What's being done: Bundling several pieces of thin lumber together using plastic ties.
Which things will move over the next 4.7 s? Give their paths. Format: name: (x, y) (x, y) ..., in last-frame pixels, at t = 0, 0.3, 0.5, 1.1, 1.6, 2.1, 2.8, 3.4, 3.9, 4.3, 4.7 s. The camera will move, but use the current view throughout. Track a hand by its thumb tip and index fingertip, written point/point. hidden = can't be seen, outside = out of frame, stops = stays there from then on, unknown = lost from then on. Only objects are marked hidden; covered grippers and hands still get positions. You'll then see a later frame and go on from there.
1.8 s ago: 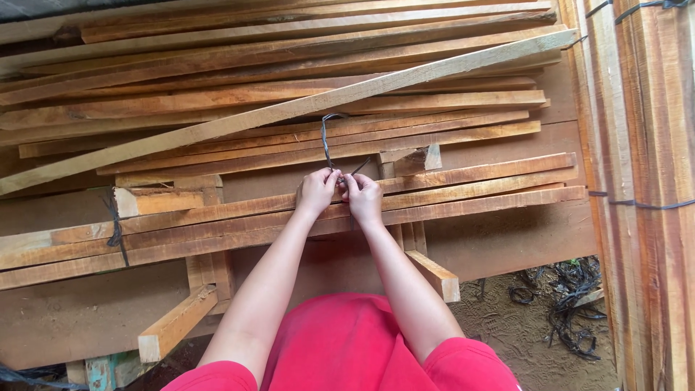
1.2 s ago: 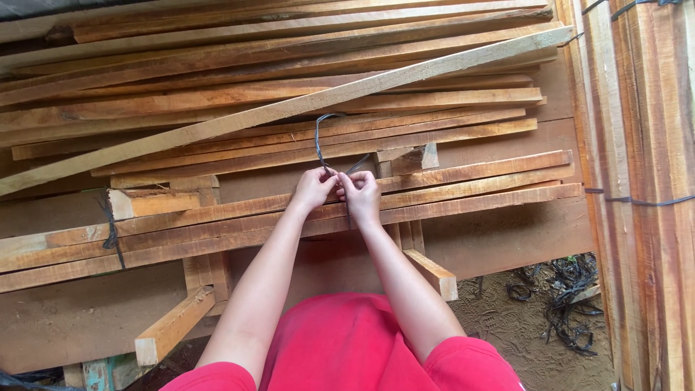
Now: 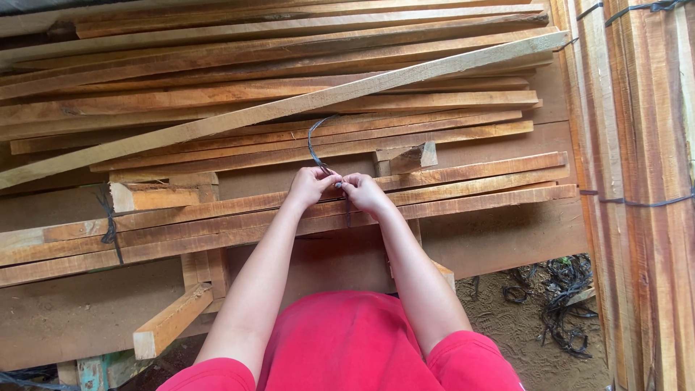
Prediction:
right hand: (344, 189)/(341, 198) (343, 192)/(340, 196) (343, 194)/(340, 195) (342, 194)/(339, 189) (340, 184)/(339, 177) (345, 175)/(338, 173) (342, 203)/(338, 208) (341, 201)/(338, 207) (348, 173)/(343, 178) (349, 169)/(347, 180) (340, 198)/(337, 206)

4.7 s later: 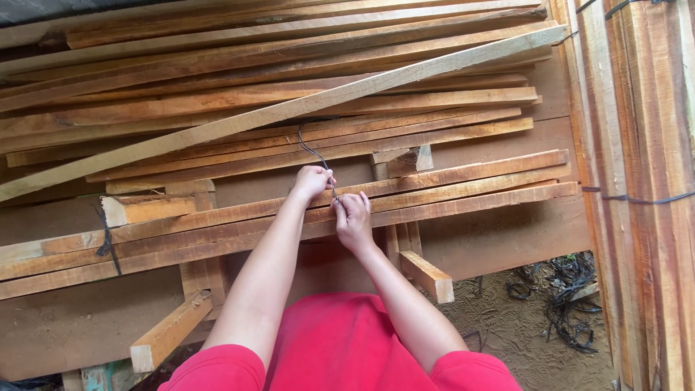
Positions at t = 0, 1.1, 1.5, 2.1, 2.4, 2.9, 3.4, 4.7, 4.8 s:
right hand: (337, 202)/(334, 209) (340, 200)/(337, 211) (339, 200)/(337, 210) (340, 200)/(337, 209) (340, 200)/(337, 209) (337, 201)/(335, 211) (340, 166)/(331, 178) (340, 181)/(332, 192) (339, 195)/(333, 207)

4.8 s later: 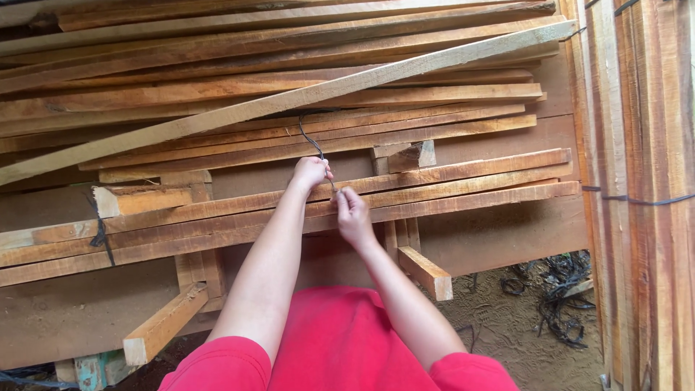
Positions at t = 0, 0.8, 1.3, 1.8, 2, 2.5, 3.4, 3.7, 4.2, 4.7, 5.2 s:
black plastic tie: (333, 188) (332, 178) (338, 165) (341, 178) (340, 177) (328, 182) (337, 173) stops
left hand: (328, 162)/(333, 171) (329, 163)/(333, 173) (335, 174)/(340, 177) (340, 175)/(342, 176) (342, 172)/(343, 173) (328, 164)/(330, 172) (331, 166)/(343, 159) (328, 182)/(329, 180) (335, 182)/(336, 174) (336, 181)/(336, 177) (334, 182)/(336, 181)
right hand: (340, 191)/(333, 203) (339, 182)/(335, 198) (339, 154)/(332, 164) (349, 158)/(349, 153) (337, 184)/(343, 180) (331, 195)/(330, 196) (335, 176)/(332, 176) (337, 176)/(332, 178) (337, 177)/(333, 181) (337, 182)/(343, 180) (337, 186)/(339, 181)

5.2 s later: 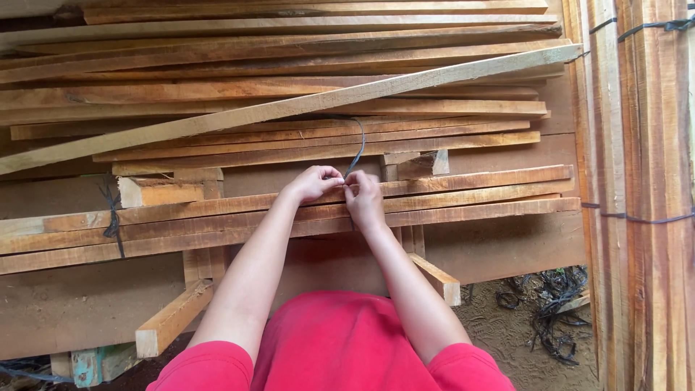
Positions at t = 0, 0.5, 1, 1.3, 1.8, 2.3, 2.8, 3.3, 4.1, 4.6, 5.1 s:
black plastic tie: (346, 179) (351, 180) (350, 180) (348, 182) (347, 184) (347, 189) (348, 184) (347, 193) (346, 196) (342, 173) (342, 173)
left hand: (342, 185)/(343, 183) (341, 184)/(343, 183) (343, 183)/(343, 182) (343, 183)/(344, 181) (344, 182)/(344, 182) (337, 170)/(336, 168) (344, 164)/(339, 167) (339, 163)/(333, 165) (336, 158)/(331, 161) (286, 193)/(275, 189) (286, 191)/(275, 187)
right hand: (346, 188)/(348, 184) (348, 184)/(344, 182) (344, 188)/(345, 192) (341, 191)/(348, 192) (352, 189)/(353, 190) (359, 203)/(362, 206) (368, 186)/(363, 185) (353, 205)/(350, 208) (360, 202)/(363, 196) (343, 184)/(353, 180) (345, 181)/(354, 181)

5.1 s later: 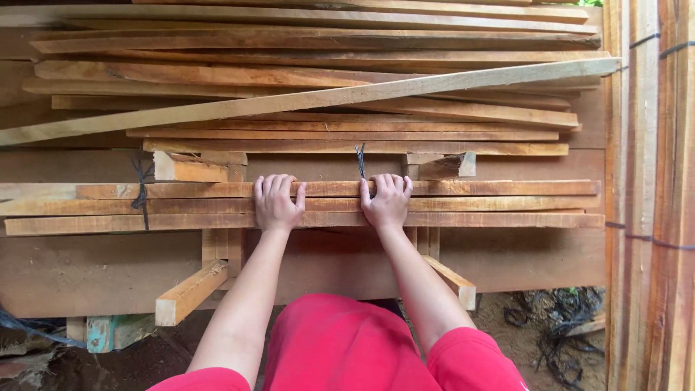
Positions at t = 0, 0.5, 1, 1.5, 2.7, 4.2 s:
bundle of thin wooden slats: (301, 204) (300, 213) (284, 236) (289, 255) (289, 253) (292, 248)
black plastic tie: (362, 172) (361, 178) (374, 218) (370, 251) stops
left hand: (304, 188)/(293, 183) (303, 189)/(291, 186) (311, 229)/(298, 209) (283, 257)/(276, 215) (286, 256)/(276, 225) (288, 257)/(285, 219)
right hand: (362, 182)/(371, 183) (362, 185)/(370, 185) (366, 222)/(378, 215) (359, 258)/(372, 233) (353, 265)/(359, 224) (355, 261)/(349, 221)

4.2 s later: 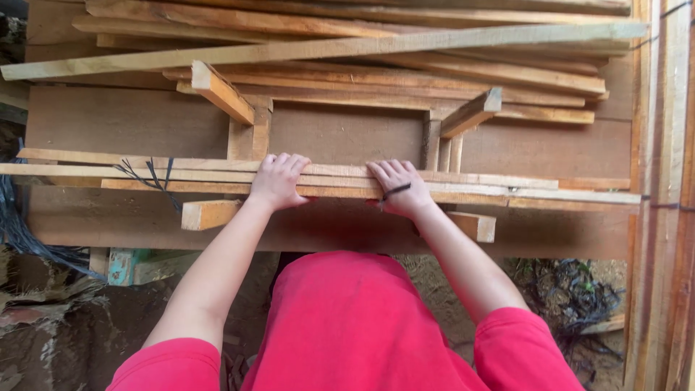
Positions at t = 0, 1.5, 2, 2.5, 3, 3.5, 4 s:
bundle of thin wooden slats: (315, 180) (311, 157) (304, 145) (312, 146) (312, 160) (321, 151) (316, 150)
black plastic tie: (388, 193) (395, 166) (387, 134) (391, 141) (391, 138) (391, 135) (387, 129)
left hand: (308, 201)/(307, 160) (271, 149)/(291, 154) (259, 138)/(277, 151) (260, 134)/(276, 152) (260, 149)/(276, 162) (239, 150)/(261, 162) (238, 148)/(258, 162)
right hand: (375, 206)/(371, 164) (335, 157)/(342, 145) (338, 178)/(335, 119) (352, 179)/(341, 126) (357, 181)/(348, 131) (379, 147)/(397, 147) (377, 149)/(390, 142)

